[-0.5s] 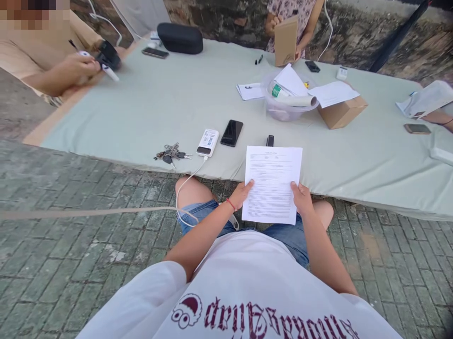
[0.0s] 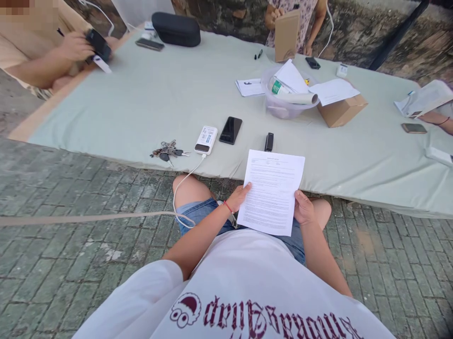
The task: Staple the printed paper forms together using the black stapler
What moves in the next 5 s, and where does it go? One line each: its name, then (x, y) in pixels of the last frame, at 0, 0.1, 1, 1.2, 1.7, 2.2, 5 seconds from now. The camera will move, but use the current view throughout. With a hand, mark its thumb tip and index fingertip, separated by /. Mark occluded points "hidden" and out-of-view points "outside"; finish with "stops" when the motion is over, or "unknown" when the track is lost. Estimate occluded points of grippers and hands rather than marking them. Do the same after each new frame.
left hand: (252, 183)/(259, 189) (252, 183)/(258, 189) (248, 185)/(252, 190) (247, 187)/(248, 190) (253, 183)/(253, 185) (257, 177)/(255, 180) (261, 185)/(260, 194)
right hand: (295, 192)/(290, 192) (295, 192)/(290, 192) (284, 202)/(282, 201) (284, 203)/(282, 201) (289, 201)/(289, 200) (292, 195)/(290, 194) (276, 125)/(274, 126)

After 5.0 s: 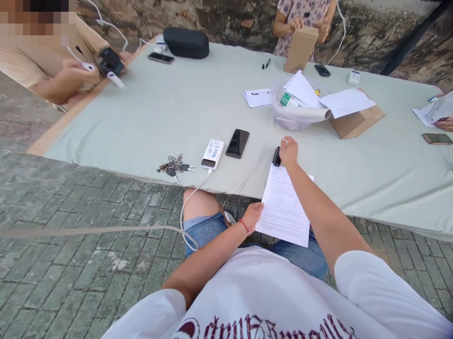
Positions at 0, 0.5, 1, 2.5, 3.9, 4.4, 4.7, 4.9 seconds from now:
stack of printed paper forms: (286, 203) (280, 209) (275, 207) (266, 199) (284, 204) (269, 199) stops
left hand: (269, 201)/(267, 210) (259, 212)/(261, 217) (249, 216)/(253, 217) (247, 215)/(250, 213) (247, 216)/(250, 214) (250, 217)/(251, 213) (242, 210)/(249, 211) (242, 211)/(249, 211)
right hand: (285, 137)/(283, 137) (320, 213)/(317, 213) (285, 220)/(282, 214) (287, 209)/(286, 209) unknown

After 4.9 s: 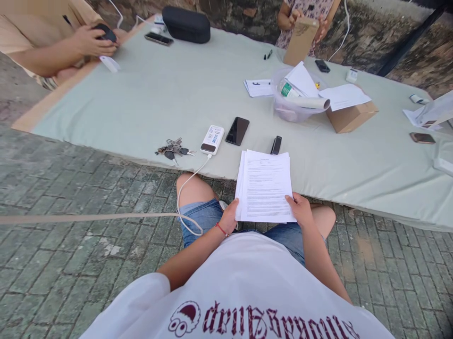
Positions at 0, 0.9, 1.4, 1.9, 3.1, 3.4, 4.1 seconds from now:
stack of printed paper forms: (265, 186) (271, 191) (262, 191) (260, 191) (295, 155) (294, 156) (290, 161)
left hand: (240, 197)/(246, 198) (240, 204)/(242, 204) (239, 204)/(242, 204) (242, 207)/(245, 205) (266, 161)/(264, 146) (269, 168)/(269, 152) (267, 170)/(265, 162)
right hand: (286, 196)/(284, 199) (299, 203)/(296, 204) (284, 201)/(282, 205) (280, 200)/(282, 201) (294, 174)/(298, 161) (288, 177)/(295, 159) (285, 174)/(289, 160)

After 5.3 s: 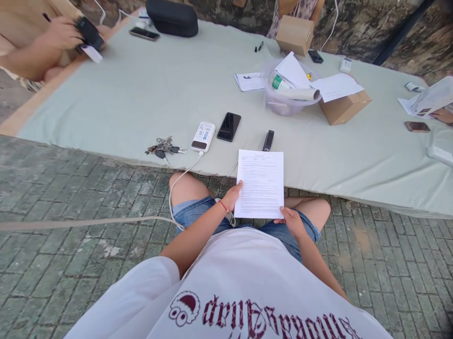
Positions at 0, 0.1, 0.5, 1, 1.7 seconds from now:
stack of printed paper forms: (260, 184) (259, 184) (261, 187) (262, 190) (267, 193)
right hand: (281, 206)/(274, 211) (279, 210)/(274, 215) (279, 209)/(275, 211) (283, 191)/(279, 193) (287, 194)/(285, 196)

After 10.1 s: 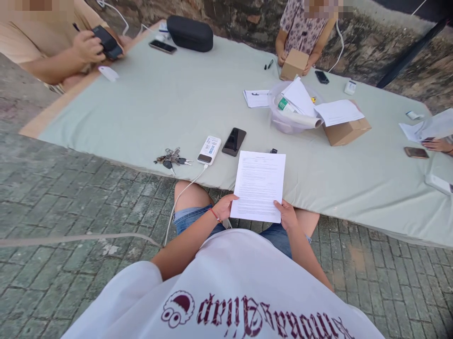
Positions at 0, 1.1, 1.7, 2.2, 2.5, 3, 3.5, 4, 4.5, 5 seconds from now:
stack of printed paper forms: (259, 186) (273, 184) (268, 190) (256, 191) (260, 191) (279, 185) (271, 186) (253, 188) (258, 187) (249, 190)
left hand: (241, 199)/(246, 197) (238, 195)/(237, 194) (240, 198)/(238, 194) (241, 198)/(239, 194) (242, 199)/(239, 195) (235, 192)/(237, 195) (235, 193)/(237, 195) (234, 196)/(236, 197) (231, 193)/(237, 196) (236, 196)/(238, 196)
right hand: (274, 202)/(271, 197) (305, 199)/(307, 196) unknown

